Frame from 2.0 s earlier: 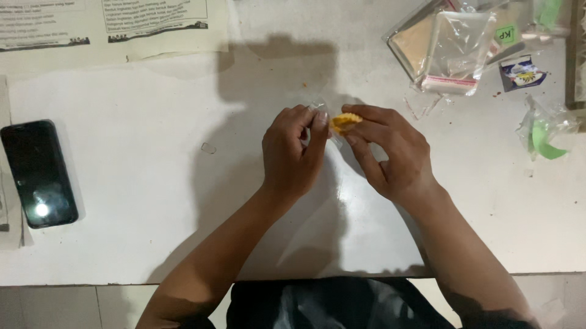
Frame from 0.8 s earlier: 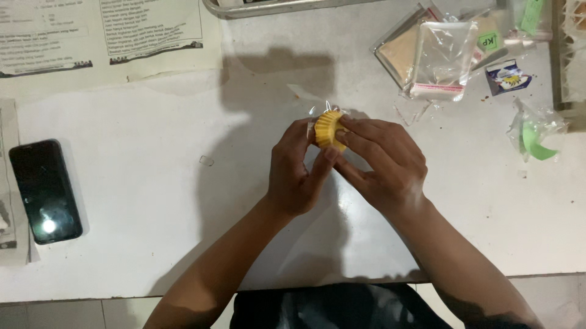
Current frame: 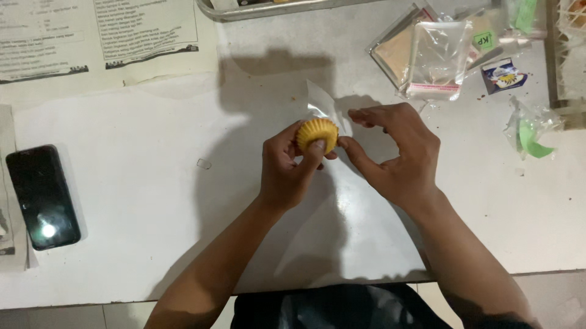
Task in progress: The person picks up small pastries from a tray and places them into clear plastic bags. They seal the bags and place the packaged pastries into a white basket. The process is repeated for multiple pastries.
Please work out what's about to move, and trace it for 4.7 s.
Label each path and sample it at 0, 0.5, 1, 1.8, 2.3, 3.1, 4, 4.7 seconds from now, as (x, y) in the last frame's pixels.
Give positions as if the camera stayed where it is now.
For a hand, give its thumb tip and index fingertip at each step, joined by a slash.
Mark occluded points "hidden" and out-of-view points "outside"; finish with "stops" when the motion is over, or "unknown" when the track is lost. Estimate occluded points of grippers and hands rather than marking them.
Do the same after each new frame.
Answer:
small yellow fluted pastry: (317, 136) (317, 136) (324, 135) (329, 131) (335, 132) (323, 131) (324, 128) (328, 120)
left hand: (324, 139)/(327, 141) (321, 141)/(323, 126) (327, 145)/(326, 128) (332, 145)/(328, 115) (311, 145)/(327, 121) (306, 119)/(311, 125) (320, 130)/(312, 137) (323, 128)/(330, 119)
right hand: (344, 130)/(356, 115) (339, 140)/(340, 127) (351, 129)/(350, 121) (334, 145)/(338, 124) (332, 151)/(346, 120) (331, 150)/(332, 137) (335, 144)/(341, 130) (340, 135)/(349, 116)

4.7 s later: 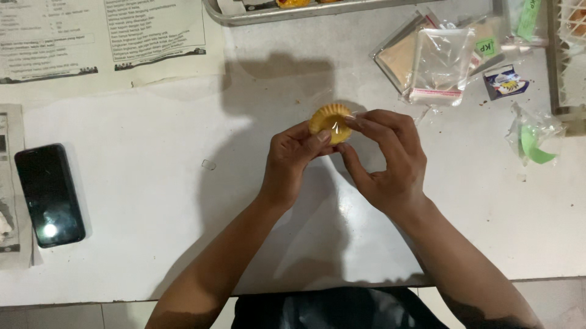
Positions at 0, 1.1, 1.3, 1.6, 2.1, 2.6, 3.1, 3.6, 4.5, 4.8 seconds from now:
small yellow fluted pastry: (331, 124) (334, 127) (336, 127) (351, 136) (354, 161) (346, 144) (342, 136) (343, 135) (339, 140) (345, 142)
small clear plastic bag: (330, 122) (332, 121) (335, 124) (353, 131) (356, 153) (346, 136) (343, 126) (342, 126) (339, 133) (349, 140)
left hand: (327, 131)/(334, 123) (341, 141)/(334, 130) (341, 145)/(324, 131) (345, 160)/(332, 137) (366, 180)/(361, 155) (340, 143)/(346, 123) (331, 135)/(339, 121) (322, 127)/(320, 123) (350, 153)/(329, 115) (348, 149)/(341, 133)
right hand: (343, 138)/(352, 121) (351, 137)/(358, 112) (357, 134)/(362, 130) (376, 126)/(384, 127) (363, 140)/(378, 138) (390, 127)/(386, 98) (340, 145)/(351, 133) (352, 133)/(350, 128) (366, 127)/(371, 129) (366, 130)/(367, 132)

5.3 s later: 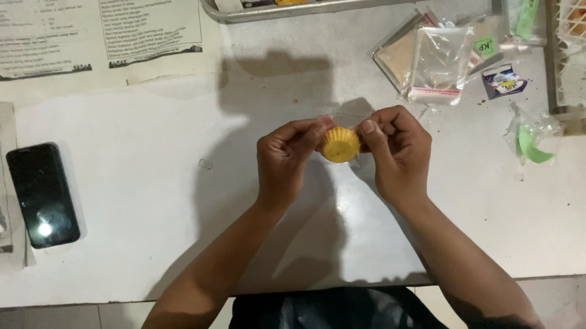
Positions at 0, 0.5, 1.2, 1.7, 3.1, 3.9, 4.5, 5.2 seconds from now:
small yellow fluted pastry: (340, 144) (344, 158) (343, 160) (331, 138) (322, 132) (323, 133) (334, 141) (324, 133)
small clear plastic bag: (341, 136) (344, 150) (344, 155) (332, 132) (322, 122) (323, 123) (334, 131) (322, 123)
left hand: (326, 127)/(330, 123) (339, 139)/(340, 133) (344, 150)/(349, 141) (315, 115)/(317, 116) (305, 115)/(307, 110) (309, 115)/(309, 112) (317, 123)/(320, 120) (304, 115)/(307, 113)
right hand: (366, 121)/(366, 127) (348, 131)/(347, 124) (350, 133)/(347, 136) (395, 97)/(389, 106) (391, 101)/(396, 85) (416, 103)/(426, 77) (352, 131)/(352, 104) (377, 105)/(385, 94)

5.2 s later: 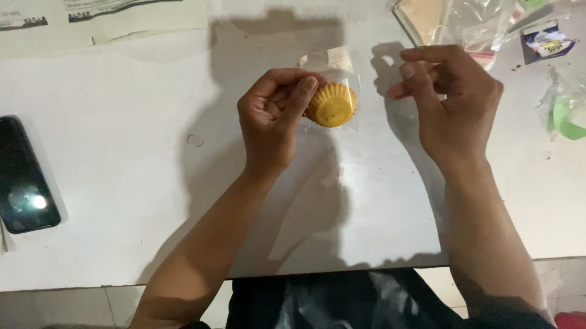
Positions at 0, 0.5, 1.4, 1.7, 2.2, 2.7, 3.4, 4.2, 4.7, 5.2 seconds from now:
small yellow fluted pastry: (332, 104) (343, 116) (353, 122) (353, 127) (356, 124) (349, 122) (348, 111) stops
small clear plastic bag: (331, 91) (343, 107) (354, 114) (354, 121) (357, 120) (346, 116) (349, 106) (351, 113) (346, 110) (345, 102)
left hand: (310, 81)/(312, 80) (329, 97)/(331, 92) (339, 103)/(342, 81) (344, 108)/(346, 89) (362, 128)/(358, 111) (350, 115)/(345, 111) (342, 115)/(346, 90) (333, 98)/(329, 88) (324, 90)/(319, 88) (324, 95)/(320, 93)
right hand: (396, 69)/(408, 55) (367, 96)/(368, 88) (381, 104)/(374, 79) (371, 99)/(375, 92) (375, 91)/(380, 92) (351, 113)/(357, 104) (354, 109)/(357, 98) (378, 86)/(379, 83) (365, 93)/(374, 64) (363, 93)/(371, 68)

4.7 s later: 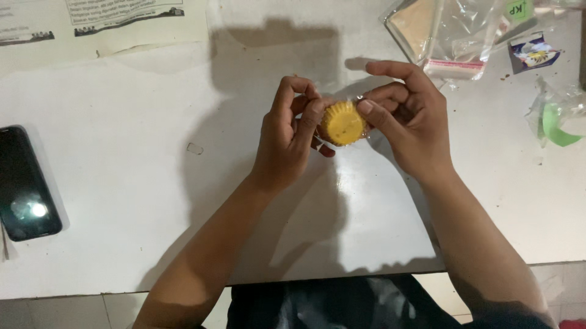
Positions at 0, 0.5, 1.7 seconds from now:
right hand: (361, 104)/(368, 77) (358, 104)/(366, 80) (369, 98)/(374, 96)

